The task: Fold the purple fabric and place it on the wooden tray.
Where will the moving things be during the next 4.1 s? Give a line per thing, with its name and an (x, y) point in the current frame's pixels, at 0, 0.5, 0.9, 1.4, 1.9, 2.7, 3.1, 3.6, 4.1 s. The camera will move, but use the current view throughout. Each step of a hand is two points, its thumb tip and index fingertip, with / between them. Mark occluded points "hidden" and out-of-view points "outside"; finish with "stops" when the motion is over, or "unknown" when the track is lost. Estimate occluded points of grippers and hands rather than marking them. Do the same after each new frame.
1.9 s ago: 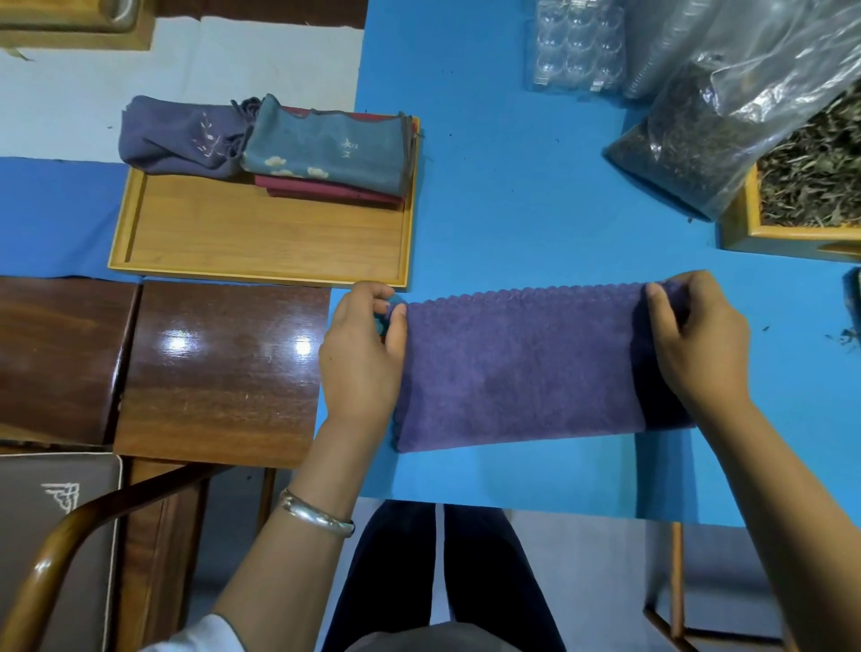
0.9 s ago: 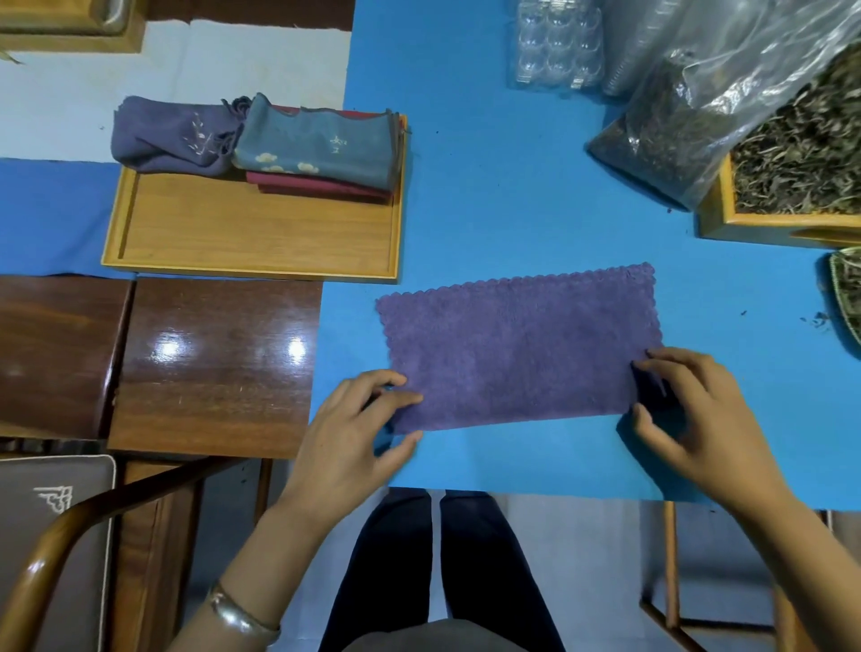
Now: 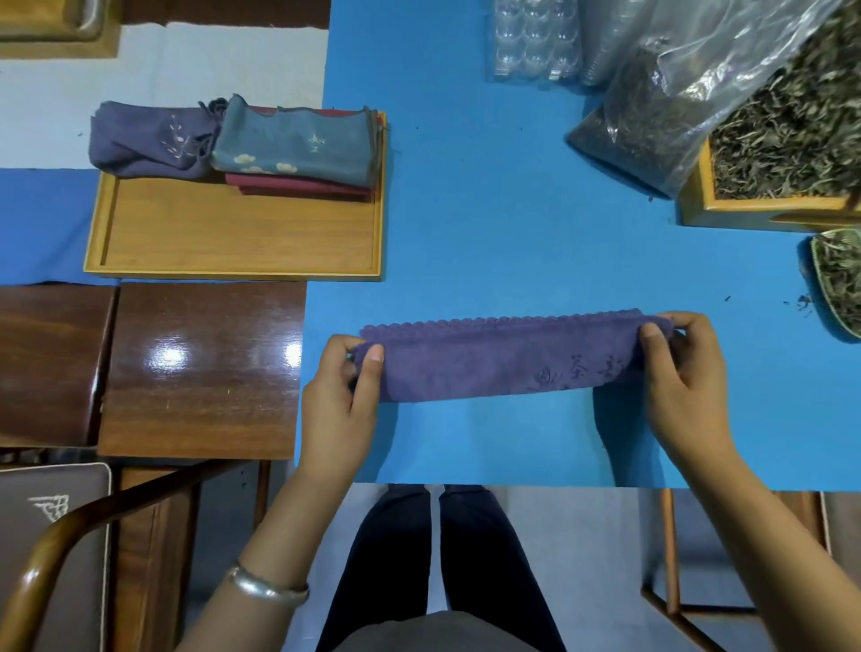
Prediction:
purple scalloped cloth: (509, 358) (501, 359) (507, 358) (510, 355) (541, 338) (578, 345) (587, 356) (342, 277) (310, 227)
left hand: (377, 348)/(373, 363) (374, 339)/(357, 353) (340, 380)/(339, 375) (427, 380)/(397, 346) (428, 341)/(431, 322) (564, 347)/(518, 358) (574, 363)/(574, 337) (274, 267)/(275, 266) (242, 208)/(231, 207)
right hand: (651, 326)/(649, 328) (627, 318)/(638, 320) (643, 344)/(660, 323) (417, 427)/(436, 369) (504, 342)/(511, 351) (653, 348)/(651, 361) (645, 336)/(628, 338) (367, 273)/(388, 262) (333, 224)/(372, 205)

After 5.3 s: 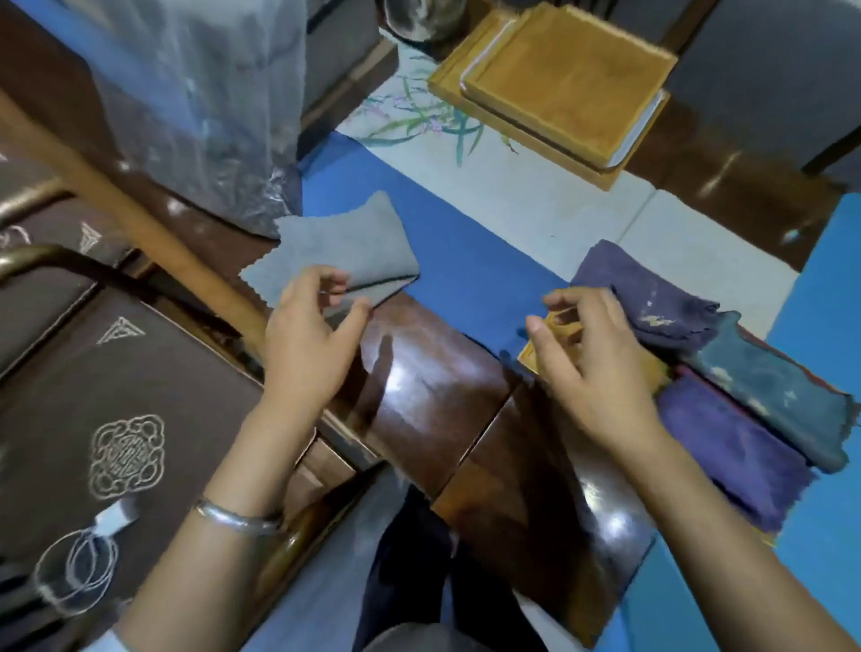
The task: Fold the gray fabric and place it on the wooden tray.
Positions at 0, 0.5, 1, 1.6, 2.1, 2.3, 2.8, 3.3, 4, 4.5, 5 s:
gray scalloped cloth: (339, 255) (329, 265) (376, 258) (665, 239) outside outside outside outside outside outside outside
left hand: (363, 299)/(346, 280) (312, 282)/(279, 273) (331, 200)/(337, 210) (708, 136)/(707, 139) outside outside outside outside outside outside outside
right hand: (533, 321)/(545, 302) (351, 295)/(350, 246) (389, 219)/(398, 218) (773, 172)/(717, 236) outside outside outside outside outside unknown

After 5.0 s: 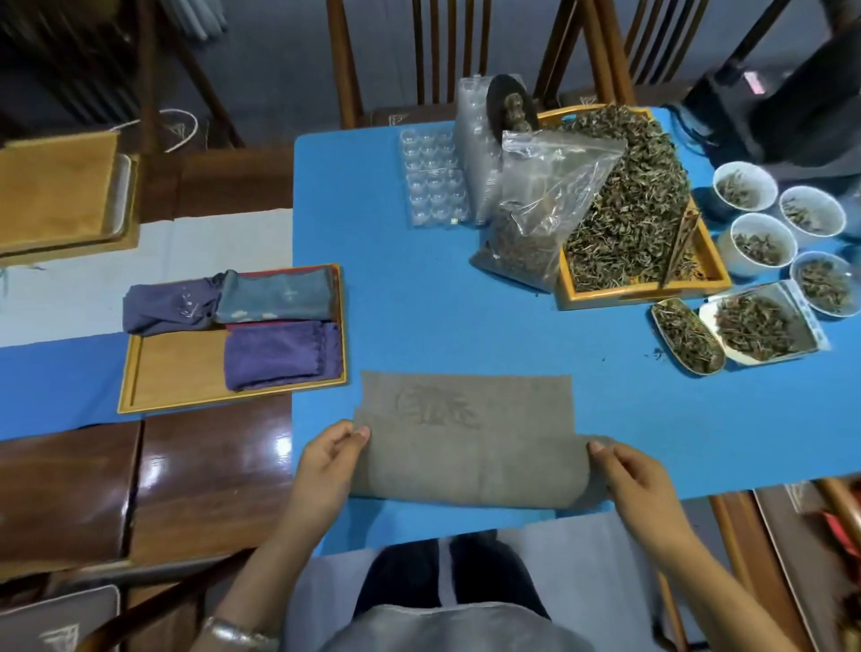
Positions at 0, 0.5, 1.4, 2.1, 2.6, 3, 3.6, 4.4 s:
gray scalloped cloth: (471, 441) (466, 428) (465, 427) (460, 435) (454, 426) (450, 424) (445, 424) (488, 422)
left hand: (363, 431)/(360, 455) (365, 383)/(361, 407) (369, 498)/(372, 466) (355, 452)/(355, 463) (350, 407)/(347, 427) (354, 400)/(348, 413) (362, 428)/(333, 431) (423, 408)/(443, 412)
right hand: (591, 444)/(615, 485) (563, 380)/(576, 408) (555, 498)/(555, 472) (572, 447)/(578, 464) (555, 398)/(564, 412) (554, 404)/(561, 413) (537, 413)/(556, 418) (415, 436)/(432, 415)

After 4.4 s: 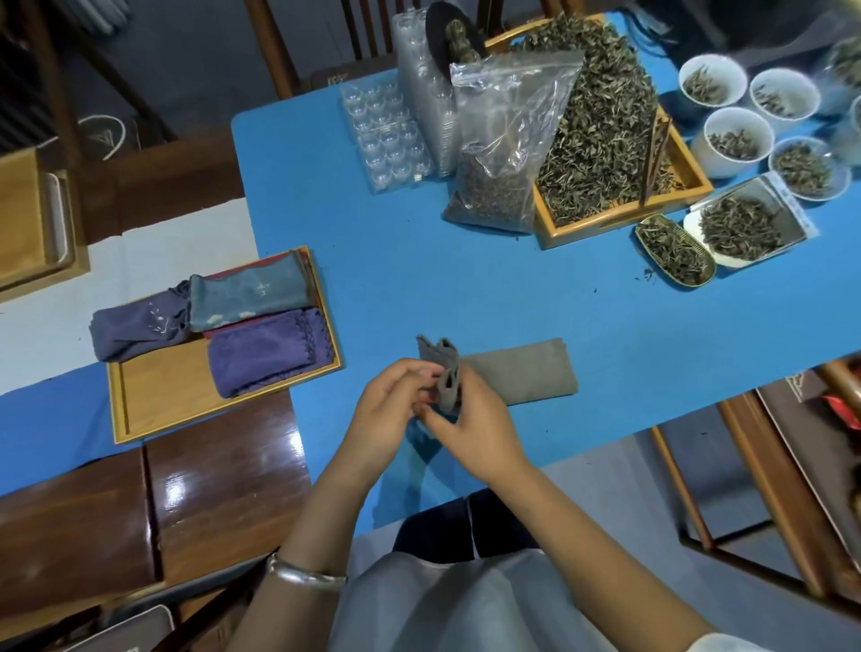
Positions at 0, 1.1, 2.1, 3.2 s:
gray scalloped cloth: (491, 375) (533, 382) (278, 406) (166, 388)
left hand: (423, 375)/(443, 374) (514, 382)/(501, 383) (226, 434)/(234, 426) (121, 404)/(107, 409)
right hand: (421, 404)/(433, 380) (548, 397)/(575, 416) (319, 399)/(316, 398) (208, 365)/(225, 366)

